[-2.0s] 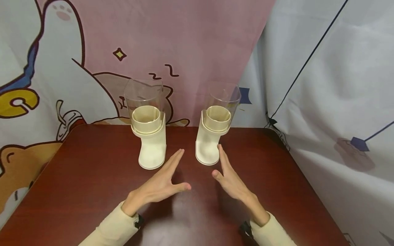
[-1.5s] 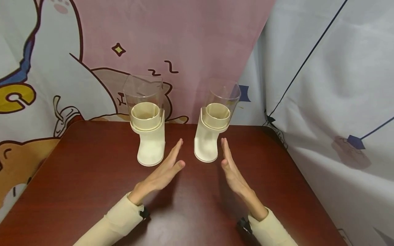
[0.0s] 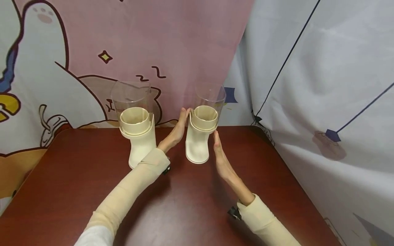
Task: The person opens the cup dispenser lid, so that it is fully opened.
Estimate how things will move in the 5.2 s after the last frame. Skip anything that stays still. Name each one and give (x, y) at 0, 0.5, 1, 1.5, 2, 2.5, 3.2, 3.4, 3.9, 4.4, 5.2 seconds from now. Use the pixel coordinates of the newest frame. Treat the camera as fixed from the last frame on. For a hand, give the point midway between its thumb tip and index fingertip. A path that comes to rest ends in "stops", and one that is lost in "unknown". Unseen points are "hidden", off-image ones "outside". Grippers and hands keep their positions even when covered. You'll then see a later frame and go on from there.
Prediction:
cream cup dispenser stand: (201, 133) (200, 136) (201, 136) (204, 137) (203, 138) (201, 138) (201, 148) (200, 155) (197, 168) stops
clear plastic dispenser cover: (207, 104) (209, 107) (210, 108) (212, 109) (210, 109) (211, 110) (211, 118) (210, 124) (207, 135) stops
left hand: (191, 109) (190, 118) (184, 116) (195, 125) (198, 132) (201, 126) (200, 140) (197, 145) (192, 158) stops
right hand: (222, 135) (222, 132) (226, 134) (224, 135) (223, 131) (225, 108) (220, 118) (219, 124) (216, 138) (215, 137) (214, 135)

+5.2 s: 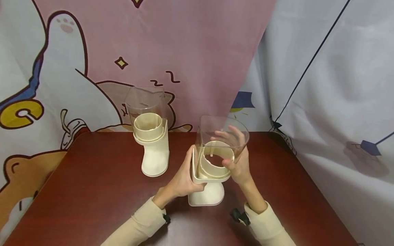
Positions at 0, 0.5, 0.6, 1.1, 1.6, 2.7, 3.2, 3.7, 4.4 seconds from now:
clear plastic dispenser cover: (222, 141) (223, 141) (223, 141) (223, 140) (223, 141) (224, 138) (226, 137) (228, 137) (231, 137)
right hand: (230, 143) (232, 145) (232, 145) (232, 140) (232, 144) (233, 140) (235, 139) (237, 139) (242, 137)

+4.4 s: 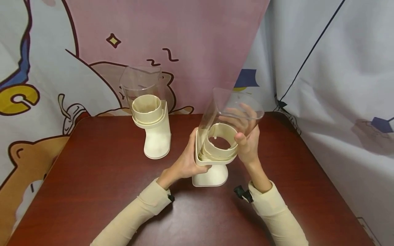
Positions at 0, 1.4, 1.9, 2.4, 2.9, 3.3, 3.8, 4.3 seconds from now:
clear plastic dispenser cover: (233, 119) (279, 110) (296, 101) (299, 102) (298, 105) (291, 113) (277, 128) (276, 128)
right hand: (244, 119) (301, 107) (312, 106) (312, 103) (308, 103) (299, 111) (284, 122) (284, 123)

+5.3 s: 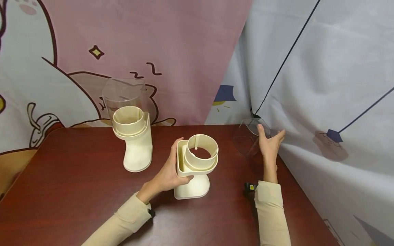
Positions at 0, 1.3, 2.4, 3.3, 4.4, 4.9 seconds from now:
left hand: (191, 158) (192, 159) (188, 155) (184, 152) (184, 136) (197, 139)
right hand: (277, 127) (208, 136) (207, 139) (204, 138) (216, 140) (219, 139)

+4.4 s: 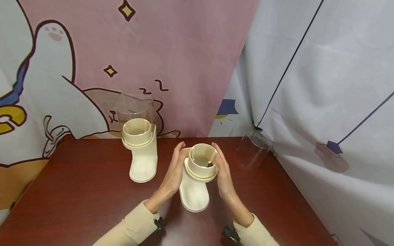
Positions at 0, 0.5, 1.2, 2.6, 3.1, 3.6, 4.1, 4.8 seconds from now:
cream cup dispenser stand: (198, 178) (202, 174) (220, 155) (223, 146) stops
left hand: (189, 145) (201, 148) (221, 131) (210, 137) (191, 160) (157, 168) (115, 155) (125, 143)
right hand: (219, 149) (222, 149) (239, 134) (254, 143) (243, 157) (226, 158) (201, 147) (162, 137)

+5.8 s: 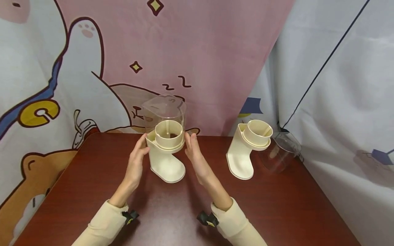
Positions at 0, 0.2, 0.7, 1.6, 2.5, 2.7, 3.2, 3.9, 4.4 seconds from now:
cream cup dispenser stand: (166, 152) (167, 153) (167, 154) (167, 157) (166, 180) (162, 190) (162, 199) stops
clear plastic dispenser cover: (164, 120) (165, 120) (166, 122) (166, 125) (163, 147) (158, 157) (156, 166) stops
left hand: (151, 141) (149, 145) (149, 147) (159, 139) (163, 172) (158, 184) (155, 193) (154, 190) (155, 188)
right hand: (194, 132) (194, 132) (192, 132) (184, 128) (176, 148) (173, 158) (172, 169) stops

